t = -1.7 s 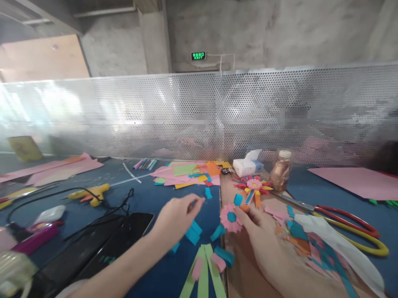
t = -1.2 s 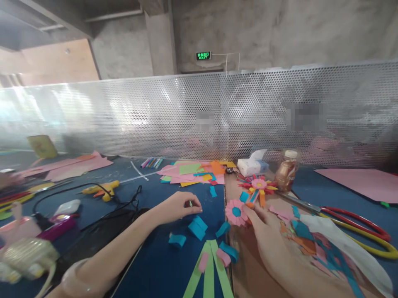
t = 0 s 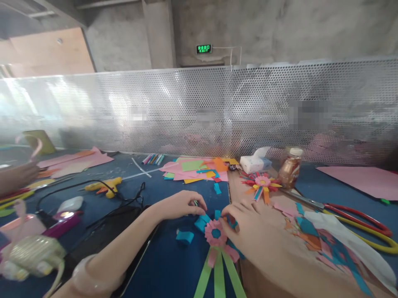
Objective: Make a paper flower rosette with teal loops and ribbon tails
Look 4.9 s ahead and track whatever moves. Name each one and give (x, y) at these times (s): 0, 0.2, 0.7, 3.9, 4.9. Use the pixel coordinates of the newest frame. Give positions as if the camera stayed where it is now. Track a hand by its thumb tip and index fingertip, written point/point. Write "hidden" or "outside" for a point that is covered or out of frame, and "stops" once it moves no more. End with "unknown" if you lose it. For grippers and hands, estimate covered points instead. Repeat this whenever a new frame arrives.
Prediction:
left hand: (206, 213)/(207, 212) (201, 223)/(198, 216) (197, 231)/(198, 219) (197, 206)/(202, 195) (193, 218)/(204, 209)
right hand: (227, 216)/(227, 221) (237, 208)/(233, 211) (242, 211)/(233, 216) (237, 213)/(227, 218) (239, 213)/(230, 216)

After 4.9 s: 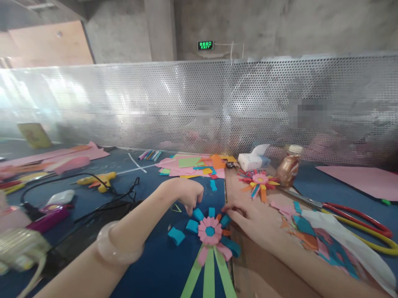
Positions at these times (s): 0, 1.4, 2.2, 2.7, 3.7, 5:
pink paper flower with teal center: (210, 231) (210, 231) (210, 231) (210, 231) (210, 234) (221, 204)
left hand: (186, 214)/(198, 205) (189, 219)/(199, 207) (191, 219)/(197, 208) (190, 219)/(196, 208) (190, 221)/(196, 209) (193, 220)/(199, 209)
right hand: (234, 210)/(224, 213) (222, 226)/(218, 219) (226, 223)/(219, 217) (226, 222)/(220, 218) (223, 217)/(224, 221) (234, 194)/(235, 199)

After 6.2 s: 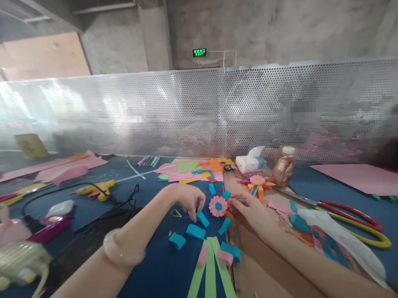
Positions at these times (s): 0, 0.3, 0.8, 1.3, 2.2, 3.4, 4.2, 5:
teal paper loop: (203, 219) (204, 217) hidden hidden hidden hidden (183, 125) (166, 116)
yellow hot glue gun: (98, 190) (98, 190) (98, 190) (98, 190) (98, 190) hidden (210, 103) (225, 89)
left hand: (195, 224)/(199, 212) (200, 223)/(199, 212) (207, 214)/(204, 212) (215, 212)/(211, 211) (219, 212)/(219, 207) unknown
right hand: (231, 198)/(230, 198) (235, 199)/(231, 201) (221, 223)/(221, 216) (224, 217)/(223, 218) (225, 217)/(227, 221) (229, 215)/(228, 223) (201, 128)/(191, 132) (219, 122)/(220, 136)

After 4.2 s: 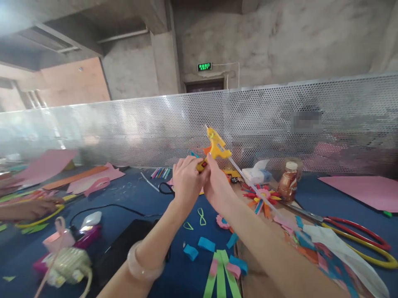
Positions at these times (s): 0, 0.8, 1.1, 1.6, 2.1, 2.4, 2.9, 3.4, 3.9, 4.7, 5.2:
teal paper loop: (195, 155) (185, 153) (186, 154) (186, 156) (187, 155) (187, 156) (186, 155) (185, 155) (186, 155) (185, 154) (178, 149)
yellow hot glue gun: (216, 145) (216, 142) (209, 147) (209, 150) (209, 150) (209, 149) (207, 150) (208, 151) (210, 150) (206, 151) (221, 136)
left hand: (207, 164)/(204, 162) (180, 151)/(178, 148) (180, 151)/(179, 149) (181, 153)/(179, 150) (181, 153)/(179, 151) (181, 153)/(179, 151) (180, 152)/(178, 150) (180, 153)/(178, 151) (181, 153)/(179, 151) (180, 153)/(178, 151) (170, 147)/(167, 145)
right hand: (209, 156)/(200, 158) (223, 152)/(224, 163) (218, 158)/(229, 175) (218, 165)/(221, 168) (220, 166)/(225, 172) (220, 166)/(227, 172) (221, 168)/(223, 171) (221, 169)/(221, 170) (222, 167)/(225, 171) (222, 169)/(224, 173) (230, 142)/(227, 153)

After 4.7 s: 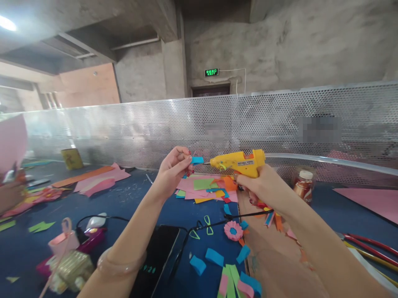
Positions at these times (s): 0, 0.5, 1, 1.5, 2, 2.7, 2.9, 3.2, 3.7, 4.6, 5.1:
pink paper flower with teal center: (233, 231) (233, 231) (233, 231) (233, 231) (233, 231) (233, 231) (233, 231) (229, 233) (226, 234) (230, 217) (235, 217)
teal paper loop: (197, 160) (191, 155) (171, 145) (149, 134) (189, 163) (208, 176) (212, 183) (213, 189) (214, 199) (215, 201) (220, 205)
yellow hot glue gun: (239, 162) (256, 145) (177, 144) (131, 195) (137, 198) stops
left hand: (191, 158)/(190, 156) (182, 152)/(179, 149) unknown
right hand: (235, 178)/(238, 182) (247, 149)/(241, 161) (171, 143)/(168, 147) (131, 194)/(134, 195) (240, 208)/(248, 220) (236, 231)/(241, 237) (236, 226)/(242, 233) (233, 233)/(246, 240) (229, 228)/(243, 240) (232, 214)/(239, 215) (238, 211)/(241, 208)

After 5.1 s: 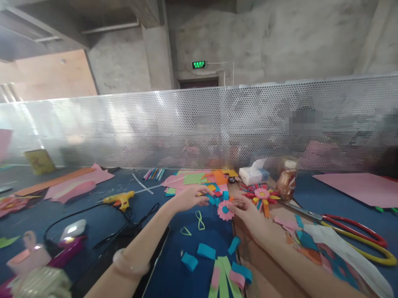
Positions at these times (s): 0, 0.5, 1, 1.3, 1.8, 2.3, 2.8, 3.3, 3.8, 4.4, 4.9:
teal paper loop: (211, 199) (215, 200) (217, 201) stops
left hand: (210, 199)/(214, 196) (214, 202)/(218, 198) (215, 201)/(220, 198) (215, 202)/(220, 197) (216, 202)/(221, 198) (216, 203)/(222, 199) (216, 204)/(222, 196) (217, 196)/(219, 192) (219, 196)/(221, 196) (219, 201)/(220, 194) (219, 204)/(220, 195)
right hand: (229, 204)/(232, 200) (227, 206)/(230, 208) stops

